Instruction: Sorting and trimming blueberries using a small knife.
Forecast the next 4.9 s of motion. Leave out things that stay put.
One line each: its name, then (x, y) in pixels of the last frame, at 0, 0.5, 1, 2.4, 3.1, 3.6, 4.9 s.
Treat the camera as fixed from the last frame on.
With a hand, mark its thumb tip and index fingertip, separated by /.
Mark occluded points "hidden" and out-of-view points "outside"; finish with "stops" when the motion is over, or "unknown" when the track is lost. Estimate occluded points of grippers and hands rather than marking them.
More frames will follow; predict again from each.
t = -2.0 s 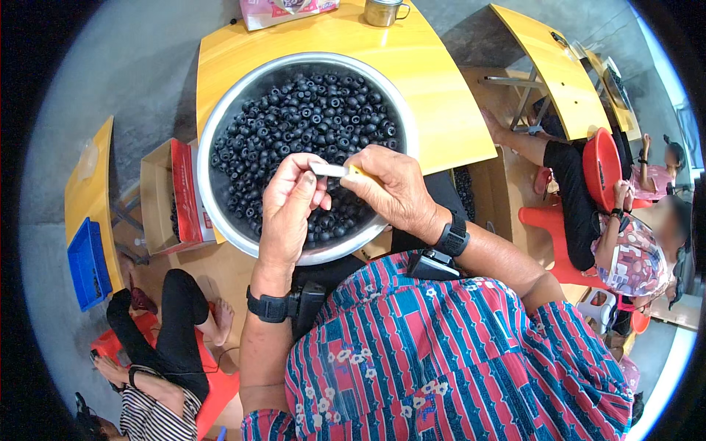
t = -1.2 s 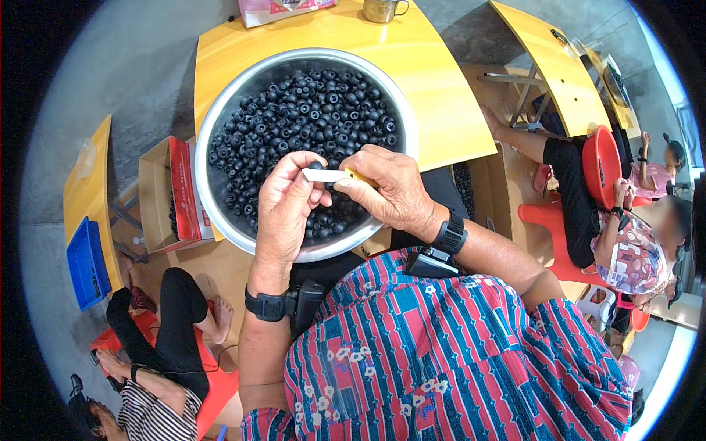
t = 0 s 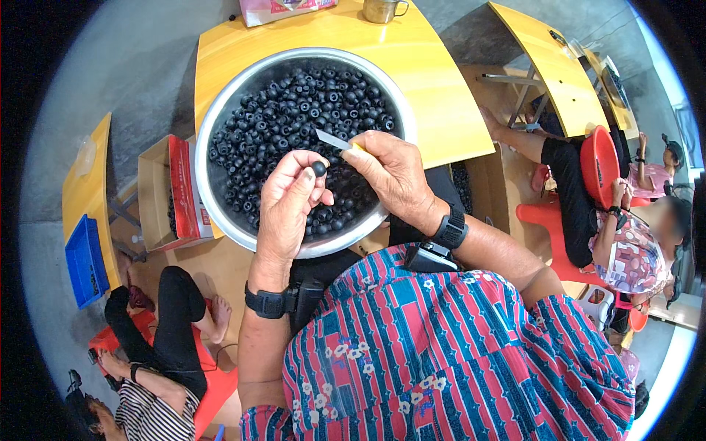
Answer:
small knife with yellow handle: (350, 147) (341, 180) (338, 182) (364, 134) (357, 136) (331, 178) (330, 177)
left hand: (312, 166)/(323, 163) (309, 165)/(319, 154) (309, 163)/(317, 157) (306, 152)/(306, 140) (307, 164)/(312, 156) (295, 173)/(308, 158) (295, 175)/(303, 163)
right hand: (346, 159)/(353, 156) (335, 195)/(322, 155) (334, 192)/(323, 157) (351, 148)/(345, 130) (347, 154)/(343, 136) (330, 189)/(333, 176) (329, 189)/(336, 174)

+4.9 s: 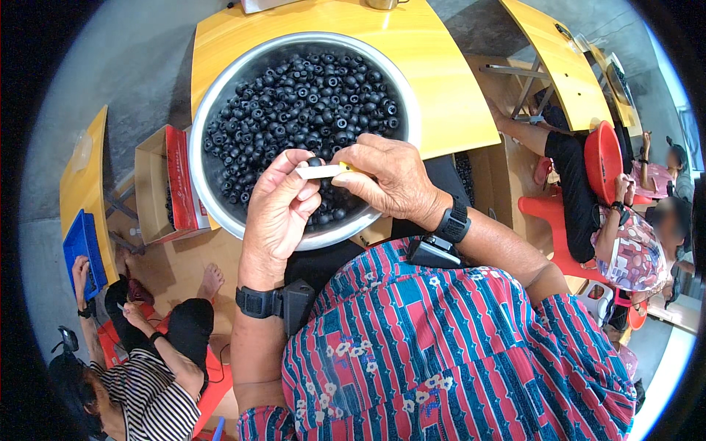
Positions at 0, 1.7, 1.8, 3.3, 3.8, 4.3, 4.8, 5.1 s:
small knife with yellow handle: (338, 169) (339, 180) (339, 180) (349, 130) (335, 144) (332, 152) (336, 155) (332, 162)
right hand: (337, 182)/(343, 166) (342, 183)/(315, 153) (343, 183)/(315, 154) (338, 157)/(344, 138) (328, 165)/(326, 146) (327, 169)/(318, 148) (326, 176)/(320, 152) (329, 175)/(332, 167)

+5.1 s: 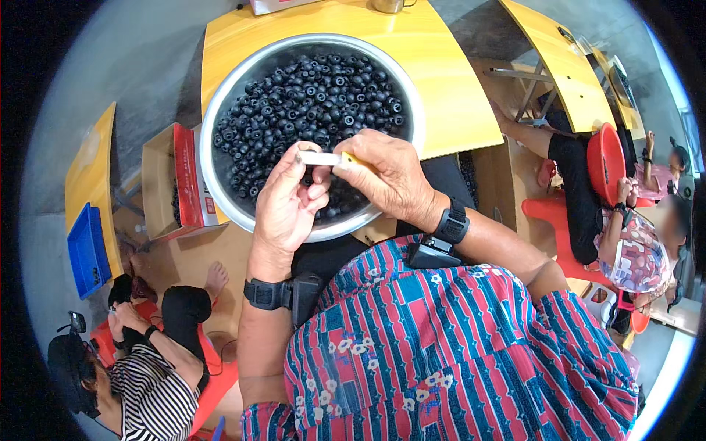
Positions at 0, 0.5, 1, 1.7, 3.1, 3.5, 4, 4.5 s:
small knife with yellow handle: (339, 160) (334, 168) (337, 163) (343, 134) (399, 117) (388, 110) (380, 114) (349, 135)
dark round blueberry: hidden hidden hidden hidden hidden hidden (324, 135) (328, 152)
left hand: (298, 155)/(315, 154) (290, 155)/(312, 159) (294, 153)/(314, 159) (299, 153)/(315, 163) (293, 147)/(318, 153) (326, 139)/(330, 129) (334, 139)/(328, 127) (327, 160)/(322, 151)
right hand: (335, 172)/(338, 164) (332, 180)/(347, 171) (332, 176)/(349, 167) (342, 143)/(355, 151) (367, 142)/(365, 109) (365, 132)/(364, 102) (358, 132)/(355, 104) (339, 150)/(329, 142)

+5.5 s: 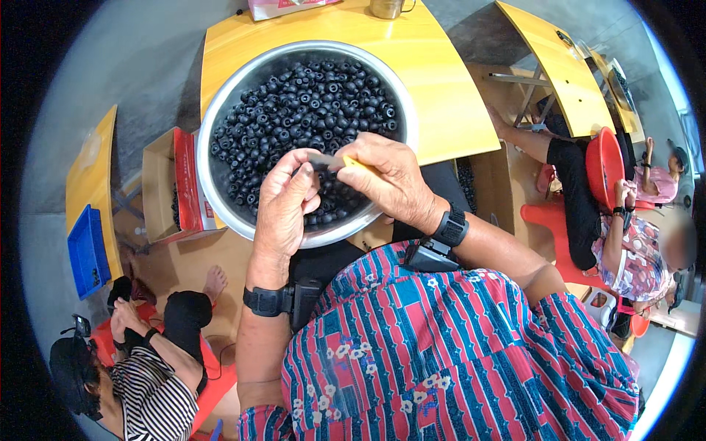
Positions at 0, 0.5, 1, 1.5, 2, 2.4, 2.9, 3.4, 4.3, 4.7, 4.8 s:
small knife with yellow handle: (343, 162) (335, 174) (335, 172) (336, 171) (349, 149) (340, 173) (344, 166) (383, 115) (376, 117) (359, 133) (351, 137)
dark round blueberry: (317, 164) (313, 163) (313, 164) (313, 164) (313, 165) (315, 163) (301, 156) hidden hidden hidden hidden
left hand: (306, 163)/(320, 158) (304, 162)/(317, 157) (304, 163)/(317, 156) (304, 163)/(317, 158) (302, 164)/(315, 160) (310, 163)/(320, 156) (291, 153)/(305, 150) (314, 152)/(320, 143) (330, 157)/(331, 143) (320, 159)/(324, 154) (321, 160)/(325, 154)
right hand: (342, 175)/(341, 164) (333, 188)/(340, 176) (333, 185)/(339, 174) (333, 185)/(340, 173) (342, 168)/(340, 150) (342, 182)/(320, 153) (346, 169)/(332, 146) (365, 133)/(357, 118) (361, 132)/(352, 123) (348, 149)/(341, 139) (343, 154)/(336, 144)

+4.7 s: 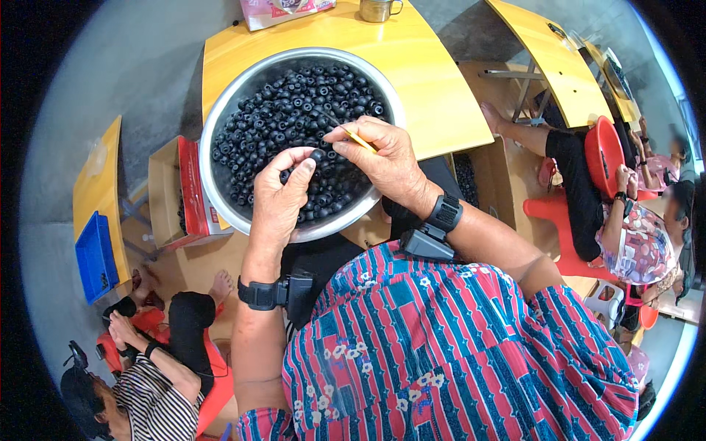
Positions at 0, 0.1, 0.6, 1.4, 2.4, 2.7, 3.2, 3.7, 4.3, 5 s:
small knife with yellow handle: (349, 133) (341, 137) (336, 145) (334, 149) (333, 155) (343, 143) (335, 150) (333, 149) (335, 151) (356, 118)
dark round blueberry: (317, 157) (322, 157) (323, 163) (319, 167) (323, 170) (327, 161) (320, 165) (320, 167) (320, 169) hidden
left hand: (313, 160)/(318, 155) (314, 161)/(319, 155) (295, 158)/(314, 158) (311, 173)/(318, 162) (318, 175)/(322, 163) (310, 168)/(321, 163) (307, 165)/(317, 164) (306, 166)/(318, 161) (313, 173)/(319, 161) (310, 174)/(315, 162)
right hand: (339, 149)/(333, 140) (335, 154)/(328, 145) (331, 168)/(324, 156) (330, 170)/(322, 158) (330, 180)/(322, 159) (331, 171)/(324, 154) (329, 176)/(319, 157) (328, 173)/(320, 159) (330, 175)/(323, 158) (340, 142)/(334, 131)

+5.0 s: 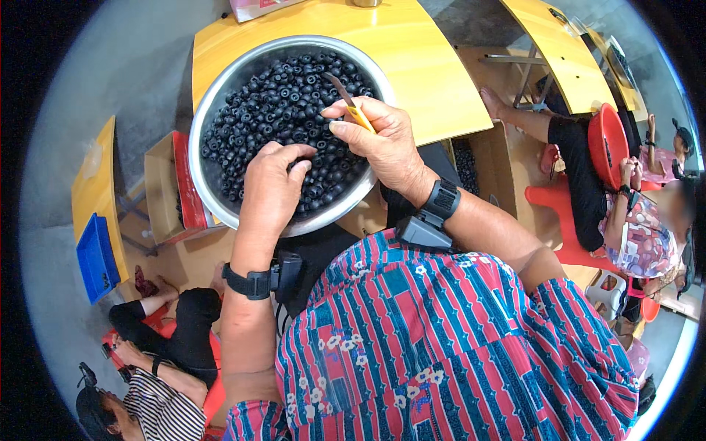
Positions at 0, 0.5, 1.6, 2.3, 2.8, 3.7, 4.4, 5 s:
small knife with yellow handle: (350, 105) (345, 109) (325, 140) (319, 163) (320, 161) (319, 163) (323, 127) (321, 153)
dark round blueberry: hidden (295, 160) (310, 156) (298, 155) (298, 155) (298, 156) (293, 154) (297, 150)
dark round blueberry: hidden (287, 167) (301, 181) (293, 181) (293, 182) (294, 182) (291, 180) (295, 175)
left hand: (305, 164)/(309, 152) (309, 163)/(310, 149) (297, 156)/(315, 146) (284, 157)/(302, 152) unknown
right hand: (333, 130)/(327, 119) (332, 130)/(324, 121) (321, 158)/(312, 147) (318, 172)/(325, 169) (319, 168)/(325, 165) (317, 171)/(330, 167) (325, 136)/(336, 139) (323, 163)/(299, 140)

